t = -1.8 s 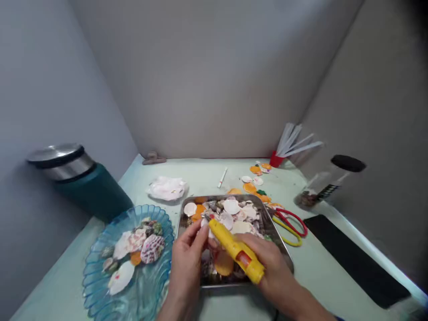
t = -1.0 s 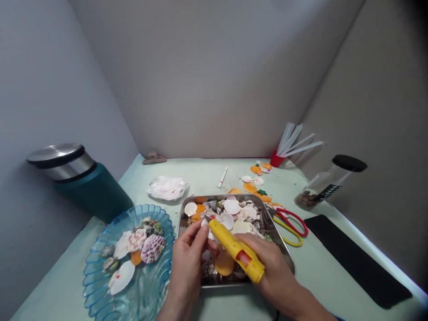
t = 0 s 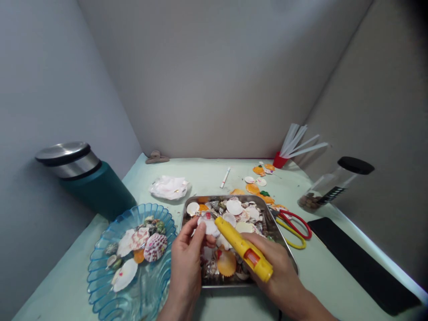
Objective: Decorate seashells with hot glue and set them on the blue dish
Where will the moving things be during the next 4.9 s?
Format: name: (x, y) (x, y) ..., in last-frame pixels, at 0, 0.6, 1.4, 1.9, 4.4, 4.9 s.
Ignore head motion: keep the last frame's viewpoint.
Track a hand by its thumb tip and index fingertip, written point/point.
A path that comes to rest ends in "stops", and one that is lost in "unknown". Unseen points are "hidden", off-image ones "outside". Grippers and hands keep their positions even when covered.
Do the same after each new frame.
yellow hot glue gun: (241, 247) (241, 247) (241, 246) (241, 246) (232, 256) (232, 256)

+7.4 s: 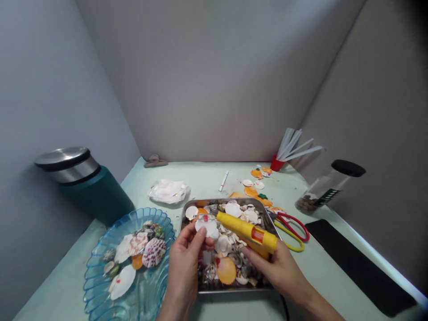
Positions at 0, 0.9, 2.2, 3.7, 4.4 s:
yellow hot glue gun: (246, 232) (240, 238) (243, 237) (244, 238) (242, 240)
right hand: (240, 247)/(236, 235) (239, 252)/(235, 246) stops

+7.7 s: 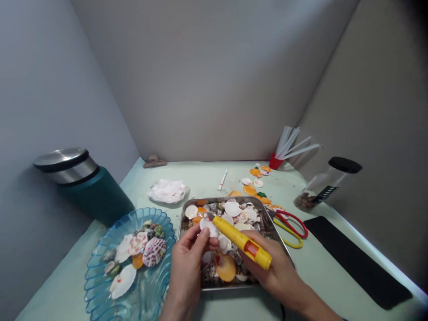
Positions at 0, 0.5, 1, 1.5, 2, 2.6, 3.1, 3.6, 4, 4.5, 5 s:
left hand: (209, 228)/(209, 222) (212, 229)/(212, 224) (212, 229)/(213, 224) (212, 229)/(211, 224) (210, 229)/(210, 222) (207, 227)/(208, 221) (206, 227)/(206, 222) (203, 226)/(201, 222) stops

